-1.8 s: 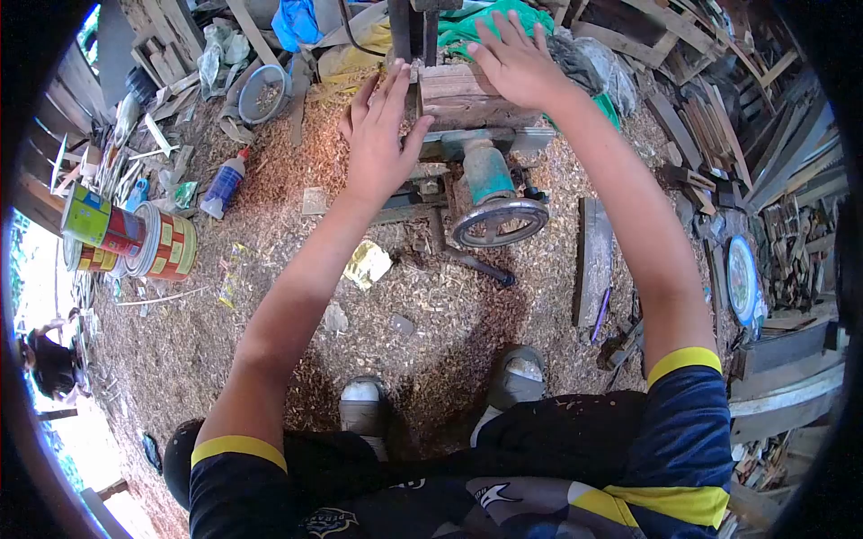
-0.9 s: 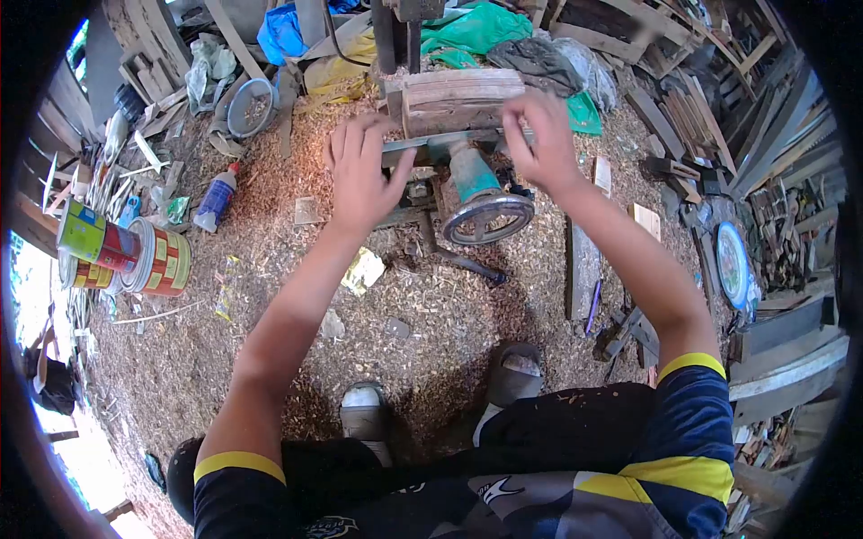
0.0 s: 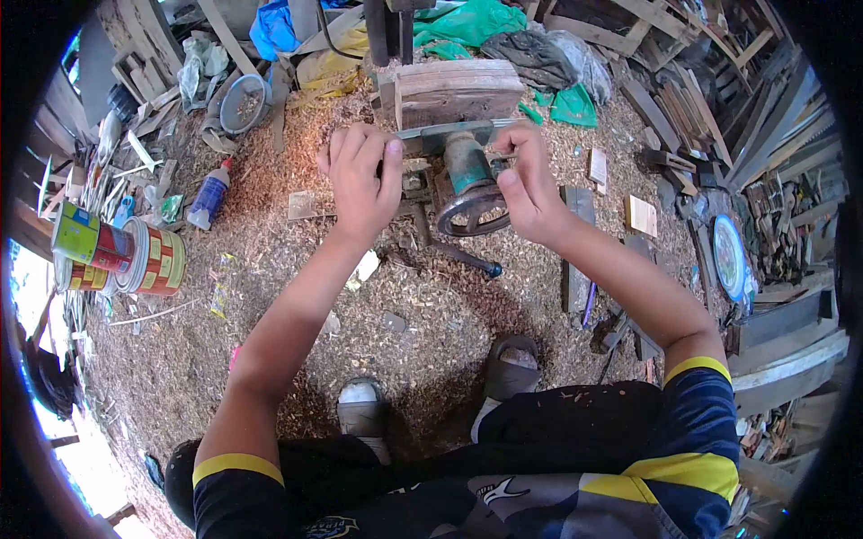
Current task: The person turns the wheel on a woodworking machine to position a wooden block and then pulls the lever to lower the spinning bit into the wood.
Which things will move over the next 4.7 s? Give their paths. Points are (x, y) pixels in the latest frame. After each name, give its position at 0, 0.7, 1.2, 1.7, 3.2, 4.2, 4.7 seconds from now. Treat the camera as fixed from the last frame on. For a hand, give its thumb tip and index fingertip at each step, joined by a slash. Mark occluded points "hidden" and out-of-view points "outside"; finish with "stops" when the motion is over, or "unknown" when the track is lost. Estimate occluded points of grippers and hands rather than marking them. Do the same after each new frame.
left hand: (398, 148)/(397, 149) (467, 218)/(453, 200) (468, 213)/(450, 204) (464, 206)/(453, 200) (435, 270)/(428, 250) (378, 253)/(374, 254) (425, 230)/(425, 226)
right hand: (504, 161)/(504, 143) (495, 173)/(499, 190) (535, 177)/(510, 195) (523, 168)/(506, 189) (447, 202)/(451, 183) (504, 188)/(495, 196) (465, 207)/(481, 202)

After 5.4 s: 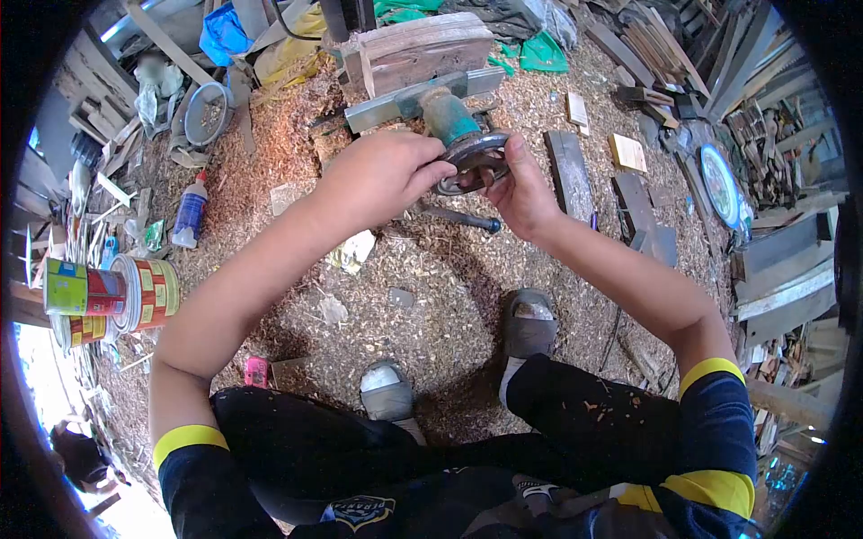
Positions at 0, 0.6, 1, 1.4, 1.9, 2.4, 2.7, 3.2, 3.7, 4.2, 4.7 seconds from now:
metal handwheel: (472, 163) (469, 163) (470, 161) (472, 164) (480, 160) (473, 162) (471, 164) (489, 152) (483, 154) (471, 162) (503, 157)
left hand: (449, 173)/(428, 166) (435, 193)/(433, 178) (453, 180)/(439, 161) (444, 196)/(430, 177) (463, 169)/(449, 157) (456, 172)/(451, 157) (445, 188)/(441, 175) (489, 155)/(473, 140) (486, 152)/(470, 141) (459, 171)/(449, 151) (504, 134)/(490, 135)
right hand: (518, 136)/(474, 144) (474, 145)/(483, 142) (520, 138)/(494, 150) (465, 155)/(477, 165) (526, 131)/(479, 150) (515, 131)/(474, 139) (472, 143)/(482, 148) (526, 136)/(490, 147) (522, 128)/(484, 142) (484, 140)/(481, 158) (532, 131)/(468, 138)

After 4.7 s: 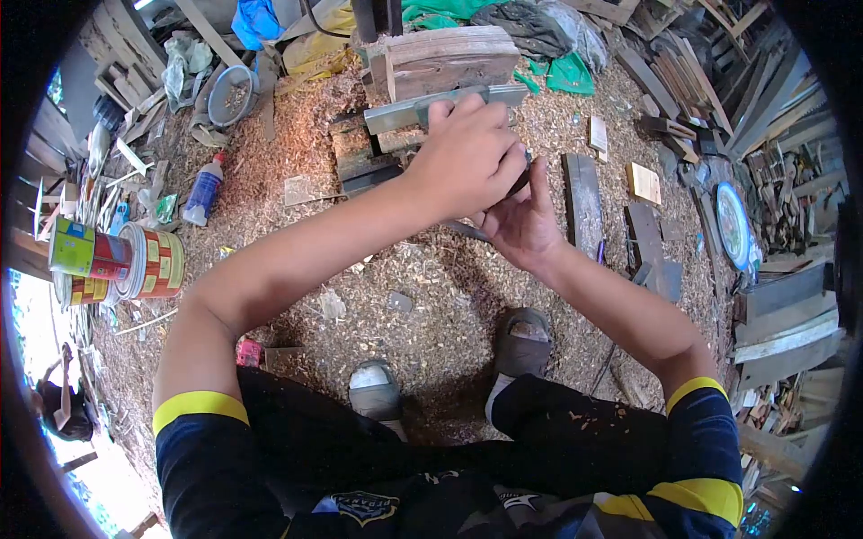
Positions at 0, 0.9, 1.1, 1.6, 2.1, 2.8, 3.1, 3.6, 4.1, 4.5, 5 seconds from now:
metal handwheel: (515, 178) (508, 172) (504, 173) (495, 171) (513, 183) (509, 183) (505, 173) (509, 174) (502, 175) (507, 182) (377, 210)
left hand: (517, 156)/(504, 155) (504, 158)/(480, 160) (496, 162)/(472, 167) (487, 162)/(470, 167) (514, 149)/(503, 142) (505, 153)/(482, 168) (494, 150)/(478, 164) (489, 156)/(472, 164) (515, 185)/(518, 144) (531, 193)/(523, 161) (472, 159)/(522, 161)
right hand: (547, 155)/(483, 154) (538, 152)/(489, 160) (525, 147)/(494, 165) (531, 153)/(480, 162) (542, 157)/(489, 155) (541, 157)/(495, 160) (535, 153)/(489, 159) (536, 169)/(511, 163) (478, 240)/(477, 223) (469, 231)/(469, 228) (482, 225)/(502, 229)

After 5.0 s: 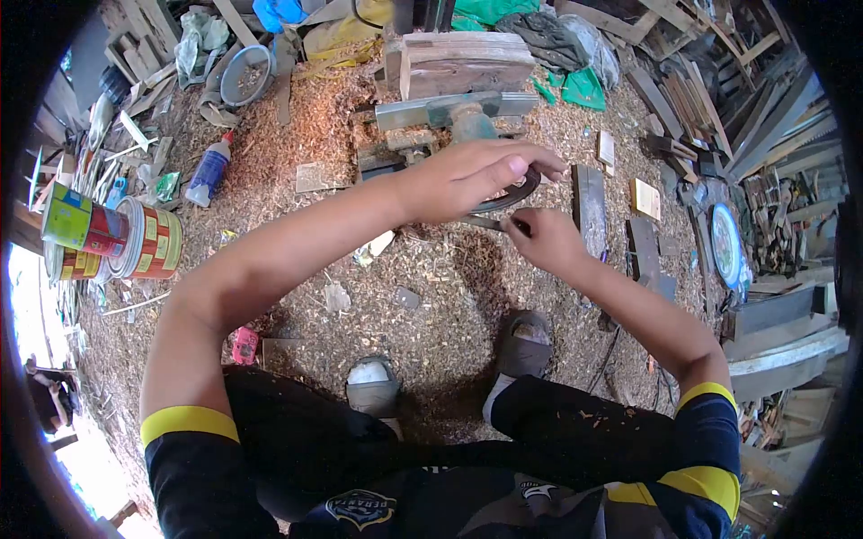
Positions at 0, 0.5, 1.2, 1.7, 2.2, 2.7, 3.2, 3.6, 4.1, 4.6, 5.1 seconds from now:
metal crank lever with black knob: (483, 222) (479, 225) (416, 236) (416, 239) (425, 234) (426, 230) (426, 244) (426, 263) (497, 223) (467, 223) (463, 220)
curved wooden block stack: (465, 66) (465, 66) (403, 72) (396, 72) (395, 73) (392, 73) (394, 74) (442, 66) (465, 65) (479, 66) (481, 66)
left hand: (527, 160)/(560, 167) (340, 191)/(386, 173) (183, 130)/(253, 132) (252, 172)/(291, 179) (259, 192)/(281, 202) (246, 181)/(276, 196) (272, 129)/(303, 159) (240, 152)/(284, 182) (333, 147)/(352, 183) (335, 163)/(346, 196) (346, 169)/(352, 201)
right hand: (502, 227)/(519, 232) (506, 237)/(509, 227) (381, 282)/(377, 271) (385, 283)/(381, 275) (381, 277)/(378, 268) (375, 284)/(383, 279) (370, 281)/(378, 265) (394, 280)/(423, 277) (530, 194)/(537, 203) (498, 218)/(504, 216) (490, 224)/(497, 199)

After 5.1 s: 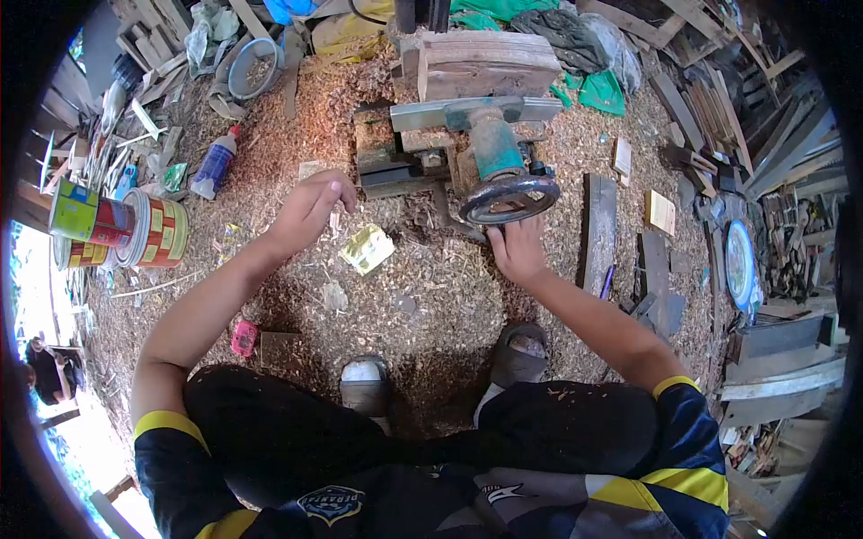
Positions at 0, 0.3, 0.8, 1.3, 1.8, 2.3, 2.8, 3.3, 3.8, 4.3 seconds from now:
metal handwheel: (508, 199) (508, 199) (508, 199) (508, 199) (508, 199) (508, 199) (401, 216) (417, 218) stops
metal crank lever with black knob: (462, 229) (459, 229) (462, 229) (458, 236) (429, 245) (410, 251) (408, 251) (424, 235) stops
curved wooden block stack: (487, 67) (489, 68) (490, 67) (453, 68) (420, 69) (391, 75) stops
left hand: (337, 178)/(345, 208) (334, 178)/(342, 208) (329, 188)/(334, 213) (258, 191)/(274, 215) (179, 114)/(230, 130) (264, 153)/(295, 159) (385, 196)/(394, 165) (433, 217)/(434, 188) (433, 212)/(441, 187) (408, 218)/(428, 190)
right hand: (491, 234)/(501, 207) (477, 248)/(483, 210) (480, 248)/(491, 229) (469, 257)/(492, 249) (366, 313)/(373, 288) (333, 305)/(301, 278) (340, 289)/(337, 278) (375, 283)/(375, 269) (375, 283)/(367, 263) (374, 274)/(359, 243)

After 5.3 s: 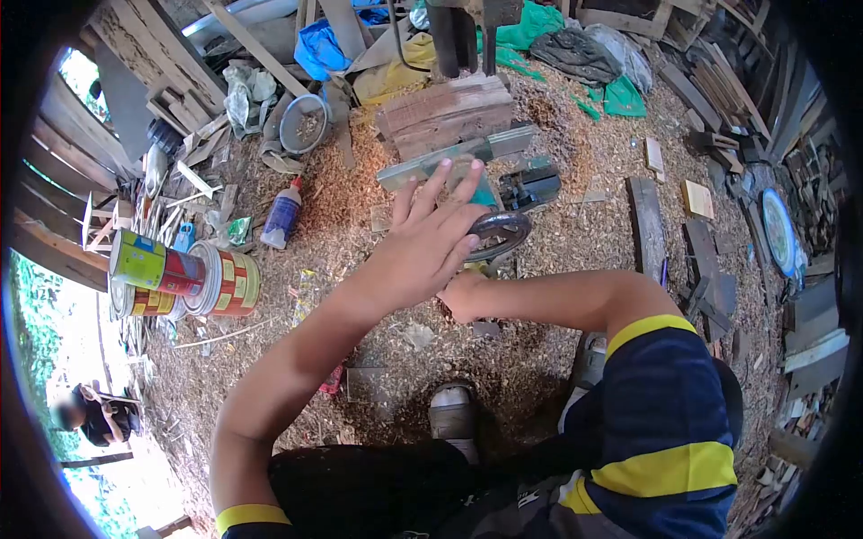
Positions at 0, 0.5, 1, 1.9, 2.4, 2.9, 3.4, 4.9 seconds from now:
metal crank lever with black knob: (497, 261) (496, 262) (482, 280) (478, 283) (476, 283) (477, 282) (473, 284) hidden
left hand: (466, 238)/(482, 211) (463, 239)/(477, 212) (519, 233)/(532, 203) (455, 308)/(454, 294) (475, 305)/(463, 295) (471, 308)/(463, 292) (467, 311)/(460, 293) (500, 270)/(481, 269)
right hand: (462, 312)/(437, 288) (447, 324)/(442, 304) (511, 271)/(473, 265) (527, 237)/(497, 231) (516, 226)/(498, 234) (516, 238)/(487, 232) (527, 236)/(483, 229) (437, 185)/(458, 157)

